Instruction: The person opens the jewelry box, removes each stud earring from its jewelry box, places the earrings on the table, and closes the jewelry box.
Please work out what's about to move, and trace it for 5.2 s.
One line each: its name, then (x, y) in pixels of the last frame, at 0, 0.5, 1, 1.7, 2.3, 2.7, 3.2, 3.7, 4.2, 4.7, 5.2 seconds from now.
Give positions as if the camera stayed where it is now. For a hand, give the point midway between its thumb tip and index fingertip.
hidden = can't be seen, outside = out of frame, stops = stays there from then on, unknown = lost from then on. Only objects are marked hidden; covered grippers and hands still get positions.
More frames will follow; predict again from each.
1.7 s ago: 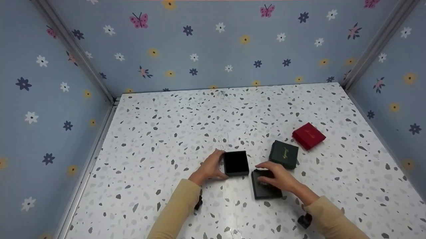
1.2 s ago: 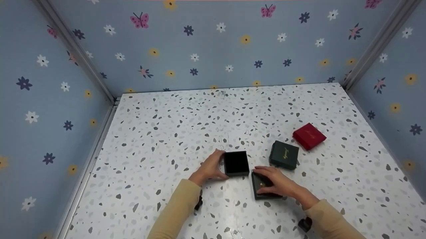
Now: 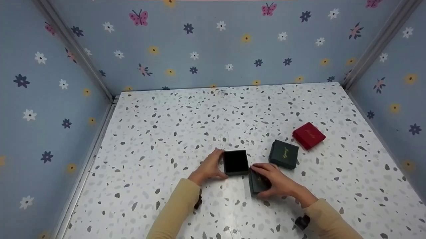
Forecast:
dark green jewelry box base: (236, 163) (236, 162) (234, 163) (229, 163) (228, 166) (229, 169) (230, 169) (231, 169) (232, 169) stops
dark green lid with gold lettering: (262, 181) (261, 178) (254, 170) (243, 164) (236, 161) stops
right hand: (250, 178) (249, 174) (243, 169) (232, 162) (225, 158) stops

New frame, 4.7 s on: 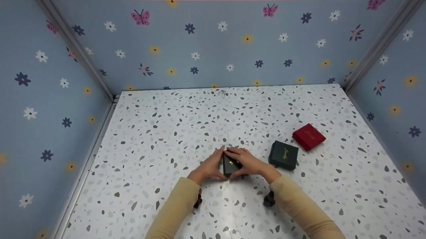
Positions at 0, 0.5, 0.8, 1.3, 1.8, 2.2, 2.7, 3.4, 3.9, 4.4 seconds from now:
dark green jewelry box base: (233, 169) (234, 168) (236, 168) (238, 168) (239, 168) (239, 168) (240, 168) (235, 167) (227, 163) (218, 158)
dark green lid with gold lettering: (234, 163) (235, 163) (236, 162) (237, 162) (238, 162) (239, 162) (239, 162) (234, 160) (226, 156) (217, 151)
left hand: (221, 158) (222, 159) (227, 159) (232, 160) (232, 159) (232, 159) (232, 160) (228, 158) (219, 154) (210, 150)
right hand: (223, 160) (226, 159) (233, 156) (247, 155) (260, 152) (268, 152) (271, 152) stops

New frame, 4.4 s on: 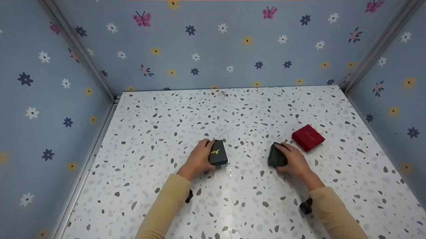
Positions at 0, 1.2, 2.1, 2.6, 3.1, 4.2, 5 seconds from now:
dark green jewelry box base: (218, 158) (198, 150) (186, 146) (178, 143) (170, 142) (162, 142) (162, 142)
dark green lid with gold lettering: (216, 151) (197, 145) (185, 141) (177, 139) (169, 138) (161, 139) (161, 140)
dark green jewelry box base: (280, 159) (259, 168) (244, 166) (237, 168) (235, 170) stops
dark green lid with gold lettering: (281, 154) (260, 164) (245, 161) (238, 163) (236, 165) stops
left hand: (210, 150) (191, 143) (179, 140) (171, 138) (163, 138) (156, 140) (158, 135)
right hand: (271, 153) (251, 162) (236, 161) (230, 162) (228, 165) stops

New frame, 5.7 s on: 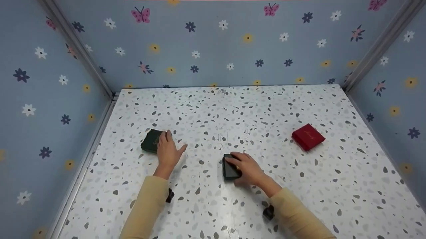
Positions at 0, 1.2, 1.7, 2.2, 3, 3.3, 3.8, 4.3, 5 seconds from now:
left hand: (173, 134) (202, 149) (211, 156) (218, 160) (221, 163) stops

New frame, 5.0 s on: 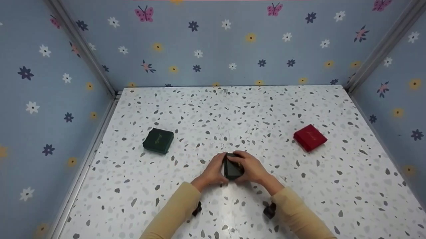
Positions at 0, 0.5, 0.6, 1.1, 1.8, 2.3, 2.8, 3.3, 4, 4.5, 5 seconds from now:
dark green lid with gold lettering: (235, 165) (235, 165) (235, 165) (236, 165) (240, 165) (252, 167) (262, 169) (265, 170) (267, 172) stops
right hand: (226, 165) (227, 165) (227, 165) (226, 164) (231, 165) (242, 167) (250, 169) (255, 170) stops

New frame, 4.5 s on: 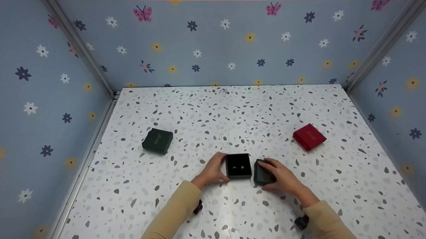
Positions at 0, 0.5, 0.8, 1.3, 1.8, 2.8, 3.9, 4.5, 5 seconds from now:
right hand: (256, 171) (255, 170) (255, 169) (250, 162) (245, 159) (238, 160) stops

